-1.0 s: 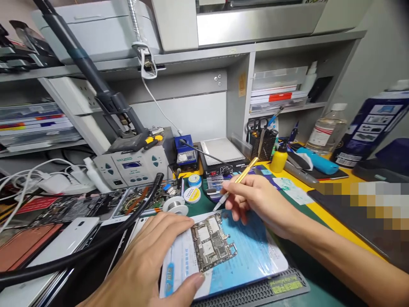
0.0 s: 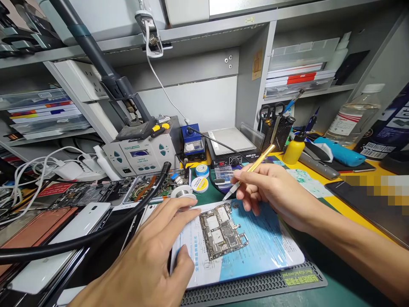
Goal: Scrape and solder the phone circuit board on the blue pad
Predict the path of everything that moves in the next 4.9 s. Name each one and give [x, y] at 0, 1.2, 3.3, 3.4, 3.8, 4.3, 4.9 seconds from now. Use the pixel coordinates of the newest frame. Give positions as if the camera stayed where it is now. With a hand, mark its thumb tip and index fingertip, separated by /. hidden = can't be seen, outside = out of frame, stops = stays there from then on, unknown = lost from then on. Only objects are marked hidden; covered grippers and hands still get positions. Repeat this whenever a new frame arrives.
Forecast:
gold-handled scalpel: [249, 171] [250, 171] [247, 173] [251, 172] [255, 184] [260, 187] [262, 189]
left hand: [181, 243]/[203, 214] [180, 260]/[208, 251] unknown
right hand: [231, 175]/[240, 191] [232, 174]/[235, 187] [233, 177]/[239, 186] [233, 175]/[238, 185] [237, 198]/[243, 204] [237, 205]/[245, 212] [237, 205]/[244, 216]

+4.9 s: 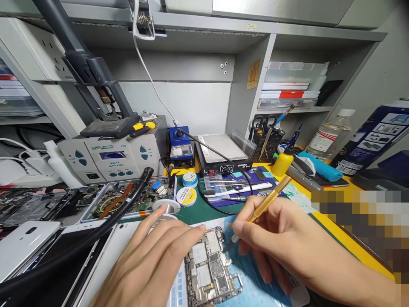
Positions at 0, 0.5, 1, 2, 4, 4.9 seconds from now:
gold-handled scalpel: [261, 209] [261, 209] [262, 211] [263, 212] [277, 200] [264, 200]
left hand: [202, 293]/[203, 234] [202, 293]/[205, 234] [202, 287]/[208, 233] [201, 289]/[206, 233] outside/[205, 240] [204, 290]/[204, 239]
right hand: [232, 228]/[241, 242] [236, 231]/[241, 241] [230, 231]/[236, 241] [231, 231]/[238, 240] [272, 198]/[266, 191] [270, 209]/[266, 206]

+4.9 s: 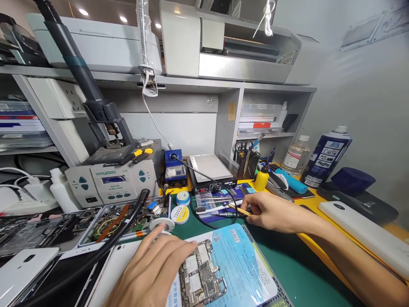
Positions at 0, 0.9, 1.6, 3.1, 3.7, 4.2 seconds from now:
gold-handled scalpel: [245, 213] [243, 221] [239, 221] stops
soldering iron: [176, 158] [176, 158] [176, 158] [182, 149] [239, 188] [246, 221]
left hand: [196, 294]/[195, 247] [190, 291]/[198, 250] [190, 289]/[197, 249] outside/[199, 264] [190, 300]/[197, 261] [189, 284]/[197, 251]
right hand: [250, 221]/[248, 218] [250, 222]/[251, 224] [244, 212]/[254, 217] [177, 147]/[181, 145] [242, 175]/[245, 186] [243, 206]/[253, 216]

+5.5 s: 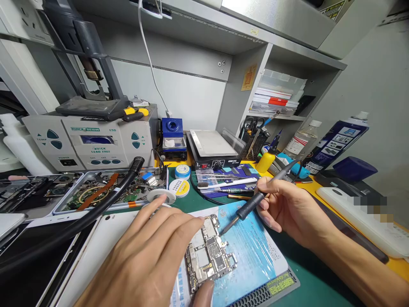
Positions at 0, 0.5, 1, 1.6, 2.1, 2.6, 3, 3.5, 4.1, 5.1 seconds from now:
soldering iron: [254, 202] [256, 201] [258, 201] [258, 198] [259, 201] [259, 203] [259, 203] [261, 202] [269, 202] [275, 202]
left hand: [195, 260]/[206, 227] [194, 262]/[207, 228] [197, 259]/[207, 229] [201, 262]/[208, 229] [194, 272]/[206, 226] [193, 274]/[207, 227] [191, 271]/[208, 229] [191, 274]/[207, 227] [196, 264]/[208, 227] [202, 258]/[209, 228]
right hand: [258, 184]/[265, 193] [257, 185]/[265, 194] [259, 184]/[266, 194] [256, 185]/[252, 191] [252, 194]/[256, 199] [253, 197]/[257, 204] [253, 198]/[256, 204] [256, 200]/[259, 207] [256, 202]/[260, 207] [259, 207]/[264, 211]

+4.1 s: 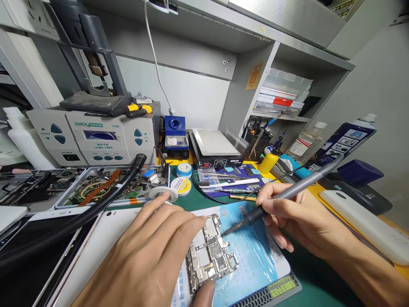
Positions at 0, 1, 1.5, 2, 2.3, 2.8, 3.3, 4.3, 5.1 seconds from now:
left hand: [197, 264]/[210, 227] [203, 257]/[212, 227] [203, 261]/[209, 227] [202, 264]/[210, 230] [200, 257]/[209, 227] [203, 262]/[210, 230] [202, 258]/[209, 228] [201, 256]/[208, 229] [203, 260]/[210, 225]
right hand: [260, 202]/[264, 208] [263, 208]/[267, 212] [260, 206]/[266, 211] [261, 204]/[268, 210] [259, 194]/[266, 201] [256, 198]/[263, 206] [263, 206]/[264, 208] [262, 204]/[264, 208] [266, 209]/[265, 209]

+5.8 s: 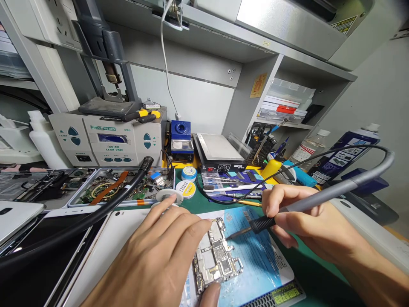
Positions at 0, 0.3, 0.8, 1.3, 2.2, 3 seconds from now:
soldering iron: [288, 211] [287, 212] [288, 212] [289, 212] [207, 124] [185, 111]
left hand: [208, 259]/[215, 228] [211, 259]/[216, 227] [207, 262]/[216, 229] [210, 260]/[213, 223] [209, 283]/[212, 240] [209, 292]/[214, 244]
right hand: [270, 218]/[272, 218] [270, 218]/[273, 217] [270, 218]/[272, 218] [268, 218]/[272, 218] [202, 116]/[203, 120] [178, 116]/[182, 112]

